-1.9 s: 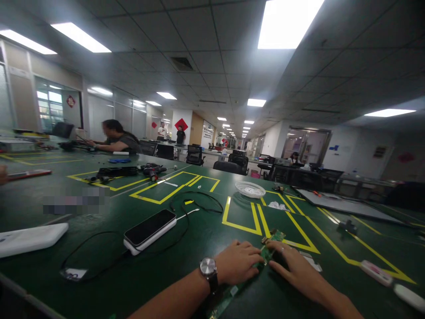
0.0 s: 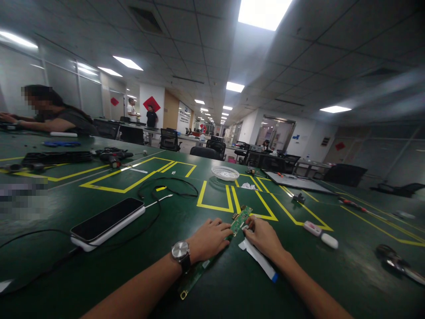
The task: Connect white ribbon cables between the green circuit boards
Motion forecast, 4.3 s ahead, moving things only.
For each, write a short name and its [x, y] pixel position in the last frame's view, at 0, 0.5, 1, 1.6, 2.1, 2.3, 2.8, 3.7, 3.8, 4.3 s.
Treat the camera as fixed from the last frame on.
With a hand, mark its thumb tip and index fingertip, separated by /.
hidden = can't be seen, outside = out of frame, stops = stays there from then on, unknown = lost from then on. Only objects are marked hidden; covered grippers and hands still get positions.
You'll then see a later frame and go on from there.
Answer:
long green circuit board: [220, 247] [221, 248] [222, 249] [221, 249] [228, 224] [246, 211] [255, 212] [247, 212] [244, 213] [218, 233]
white ribbon cable with blue tip: [258, 256] [259, 254] [258, 250] [261, 251] [259, 248] [248, 231] [247, 225] [248, 238] [249, 239] [260, 260]
left hand: [229, 243]/[236, 235] [231, 247]/[237, 236] [231, 247]/[237, 236] [230, 247]/[237, 237] [231, 231]/[236, 223] [231, 232]/[234, 225] [230, 239]/[234, 232] [230, 236]/[233, 229] [230, 235]/[233, 228] [229, 238]/[233, 232]
right hand: [246, 229]/[246, 226] [246, 228]/[246, 228] [246, 227]/[246, 229] [245, 225]/[245, 229] [249, 218]/[243, 221] [260, 216]/[259, 220] [261, 218]/[265, 218] [257, 217]/[256, 216] [253, 218]/[252, 217] [245, 228]/[243, 226]

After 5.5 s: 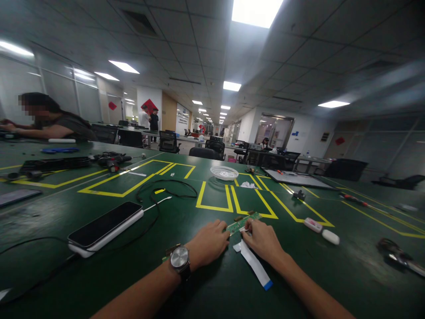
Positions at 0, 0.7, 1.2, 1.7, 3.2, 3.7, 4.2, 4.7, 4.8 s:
long green circuit board: [218, 234] [218, 238] [220, 239] [220, 238] [243, 217] [226, 247] [234, 253] stops
white ribbon cable with blue tip: [252, 261] [255, 259] [258, 255] [260, 255] [270, 246] [274, 251] [272, 248] [266, 256] [264, 258]
left hand: [229, 243]/[229, 238] [228, 242]/[232, 238] [224, 240]/[232, 235] [224, 240]/[234, 233] [231, 241]/[236, 234] [227, 233]/[230, 227] [234, 250]/[240, 236] stops
right hand: [245, 230]/[247, 231] [244, 228]/[246, 231] [243, 229]/[247, 233] [246, 222]/[243, 224] [256, 216]/[256, 213] [241, 232]/[237, 226] [260, 224]/[260, 222] [248, 231]/[247, 230] [246, 232]/[246, 230]

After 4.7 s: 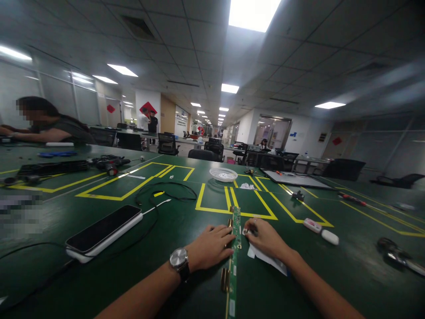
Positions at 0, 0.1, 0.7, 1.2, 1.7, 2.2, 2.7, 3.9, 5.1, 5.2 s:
long green circuit board: [234, 258] [234, 258] [234, 260] [235, 252] [231, 224] [235, 219] [235, 219] [218, 258] stops
white ribbon cable with blue tip: [266, 258] [264, 259] [263, 253] [263, 252] [259, 249] [251, 250] [256, 258] [256, 259] [259, 258] [259, 257]
left hand: [234, 253]/[240, 238] [234, 253]/[240, 238] [239, 259]/[240, 241] [236, 256]/[239, 239] [235, 237]/[239, 229] [235, 239]/[237, 232] [235, 238]/[236, 231] [229, 245]/[234, 234] stops
right hand: [248, 233]/[246, 232] [246, 233]/[245, 232] [244, 233]/[243, 233] [244, 228]/[240, 230] [249, 219]/[246, 221] [240, 223]/[250, 218] [244, 225]/[248, 217] [249, 230]/[252, 226] [239, 233]/[239, 233] [239, 234]/[239, 233]

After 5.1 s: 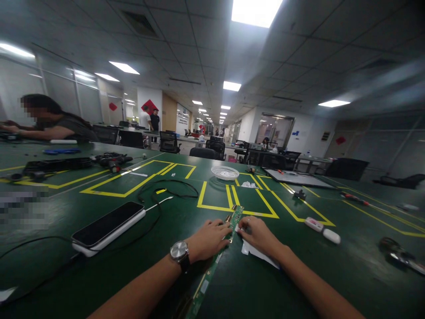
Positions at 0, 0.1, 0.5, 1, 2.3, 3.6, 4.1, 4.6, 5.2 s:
long green circuit board: [218, 256] [218, 256] [219, 252] [235, 218] [239, 219] [230, 235] [231, 231] [229, 234] [231, 242]
white ribbon cable with blue tip: [260, 255] [260, 254] [258, 253] [265, 243] [270, 251] hidden hidden hidden [257, 249]
left hand: [230, 242]/[235, 234] [229, 242]/[235, 233] [231, 237]/[237, 228] [231, 231]/[234, 224] [233, 239]/[238, 227] [230, 233]/[230, 223] [235, 245]/[236, 229] [233, 237]/[233, 225] [234, 245]/[232, 232]
right hand: [240, 231]/[240, 230] [240, 231]/[240, 231] [239, 221]/[233, 222] [249, 214]/[248, 214] [251, 220]/[252, 213] [239, 233]/[234, 222] unknown

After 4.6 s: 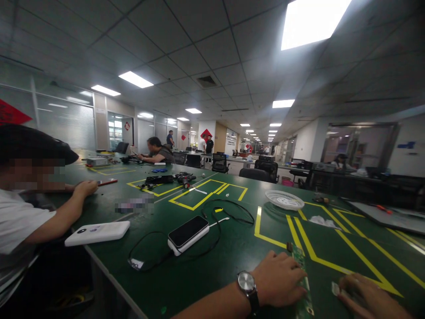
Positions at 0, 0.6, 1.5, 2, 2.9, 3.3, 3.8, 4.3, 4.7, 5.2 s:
long green circuit board: [303, 290] [308, 303] outside [303, 318] [301, 311] [300, 307] [309, 268] [314, 270] [316, 271] [319, 272]
white ribbon cable with blue tip: hidden outside outside outside outside outside outside [370, 318] stops
left hand: [311, 297]/[308, 278] [313, 310]/[307, 288] [309, 307]/[310, 290] [309, 307]/[311, 290] [309, 308]/[312, 293] [297, 271]/[299, 266] [298, 271]/[300, 261] [309, 293]/[309, 276] [311, 304]/[312, 284] [310, 292]/[308, 275]

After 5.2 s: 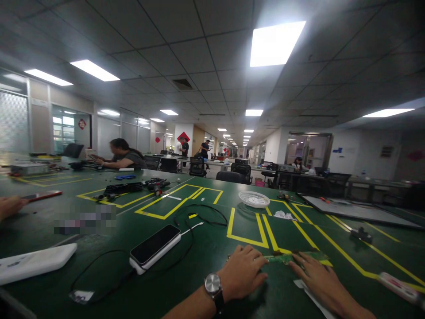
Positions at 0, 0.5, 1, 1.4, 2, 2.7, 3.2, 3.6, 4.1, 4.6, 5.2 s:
long green circuit board: [278, 259] [266, 284] [262, 293] [260, 297] [260, 298] [261, 299] [263, 293] [259, 281] [281, 256] [282, 257] [271, 296]
white ribbon cable with blue tip: [313, 299] [313, 299] [331, 313] [314, 314] [316, 315] [317, 306] [332, 310] [337, 312] [336, 307] [339, 295] [339, 295]
left hand: [269, 279]/[269, 264] [269, 287]/[274, 268] [271, 292]/[277, 277] [270, 291]/[276, 276] [269, 291]/[277, 277] [268, 291]/[278, 278] [269, 290]/[277, 280] [266, 265]/[270, 263] [268, 275]/[270, 271] [269, 276]/[269, 274] [260, 269]/[264, 262]
right hand: [291, 263]/[290, 255] [281, 273]/[272, 258] [302, 271]/[300, 270] [287, 276]/[286, 274] [284, 275]/[282, 273] [281, 271]/[280, 271] [283, 265]/[279, 265] [280, 263]/[270, 258] [297, 260]/[295, 254] [295, 266]/[296, 255] [281, 280]/[275, 273]

